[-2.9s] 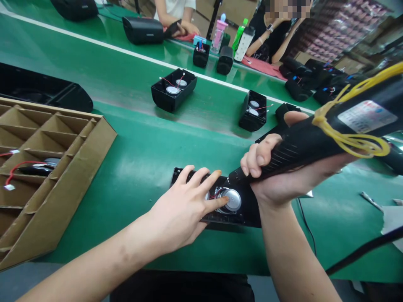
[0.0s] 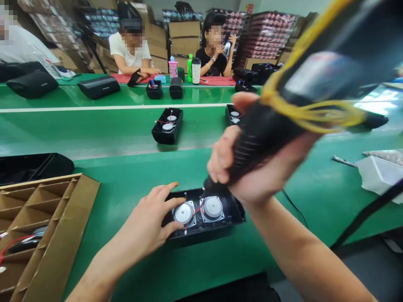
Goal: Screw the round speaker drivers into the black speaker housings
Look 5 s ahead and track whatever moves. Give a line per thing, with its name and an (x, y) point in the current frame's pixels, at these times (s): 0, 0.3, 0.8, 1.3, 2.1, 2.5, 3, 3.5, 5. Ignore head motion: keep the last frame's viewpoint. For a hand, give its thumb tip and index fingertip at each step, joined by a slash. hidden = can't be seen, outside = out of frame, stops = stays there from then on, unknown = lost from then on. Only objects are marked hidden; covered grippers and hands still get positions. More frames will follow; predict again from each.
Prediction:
black electric screwdriver with yellow bands: (296, 105) (213, 133) (206, 142) (198, 152) (400, 97) (365, 111) (373, 129) (192, 130) (149, 153)
left hand: (175, 220)/(184, 202) (179, 219)/(186, 203) (180, 219)/(187, 204) (177, 218)/(186, 203) (175, 216)/(182, 199) (172, 237)/(179, 212) (164, 223)/(170, 205) (180, 218)/(164, 199) (184, 218)/(163, 207)

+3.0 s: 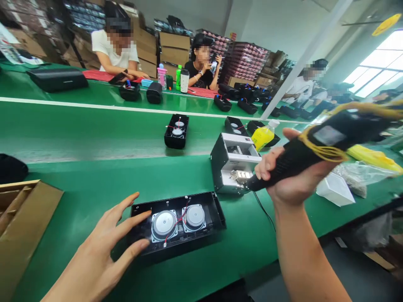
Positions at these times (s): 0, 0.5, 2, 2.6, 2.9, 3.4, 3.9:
black electric screwdriver with yellow bands: (312, 149) (174, 145) (129, 161) (135, 166) (255, 140) (319, 159) (319, 136)
left hand: (140, 237)/(148, 216) (159, 230)/(142, 209) (163, 229)/(140, 218) (160, 226)/(140, 217) (147, 220)/(132, 196) (194, 225)/(202, 208) (194, 221)/(200, 208)

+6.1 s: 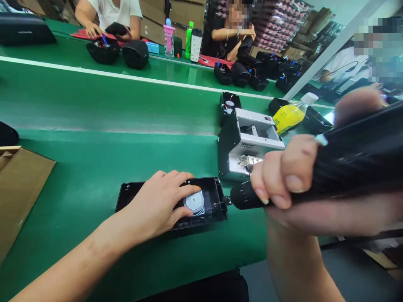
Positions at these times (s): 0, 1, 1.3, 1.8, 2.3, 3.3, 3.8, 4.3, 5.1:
black electric screwdriver with yellow bands: (353, 159) (275, 180) (283, 204) (283, 210) (277, 211) outside outside hidden (215, 204)
left hand: (189, 208)/(199, 192) (192, 210)/(198, 193) (191, 209)/(198, 194) (192, 208)/(198, 194) (193, 210)/(199, 196) (181, 213)/(194, 193) (169, 222)/(189, 201) (174, 232)/(189, 204) (176, 230)/(185, 206)

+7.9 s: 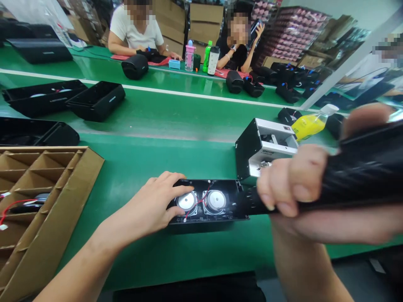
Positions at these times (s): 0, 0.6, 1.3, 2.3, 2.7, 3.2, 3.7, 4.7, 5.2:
black electric screwdriver with yellow bands: (356, 172) (257, 157) (247, 187) outside outside outside hidden (177, 157) (160, 164)
left hand: (178, 207)/(192, 192) (181, 210)/(193, 195) (180, 209)/(192, 197) (177, 202)/(187, 191) (177, 203)/(186, 190) (172, 219)/(180, 189) (173, 228)/(183, 200) (175, 228)/(180, 205) (175, 228)/(179, 209)

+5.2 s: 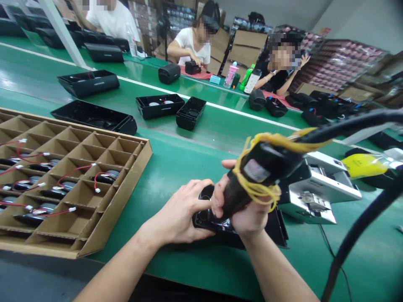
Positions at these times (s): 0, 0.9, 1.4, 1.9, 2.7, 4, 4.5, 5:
black electric screwdriver with yellow bands: (252, 176) (283, 183) (312, 180) (364, 175) hidden outside outside outside
empty black speaker housing: (191, 113) (191, 113) (191, 113) (191, 113) (191, 113) (191, 113) (244, 114) (229, 159)
left hand: (210, 234)/(217, 217) (212, 239)/(221, 211) (214, 240)/(222, 208) (204, 209)/(213, 208) (226, 223)/(223, 228) (238, 140)/(238, 130) (232, 137)/(229, 130) (199, 170)/(204, 170)
right hand: (279, 195)/(225, 167) (312, 206)/(244, 167) (348, 209)/(264, 165) outside/(310, 153) unknown

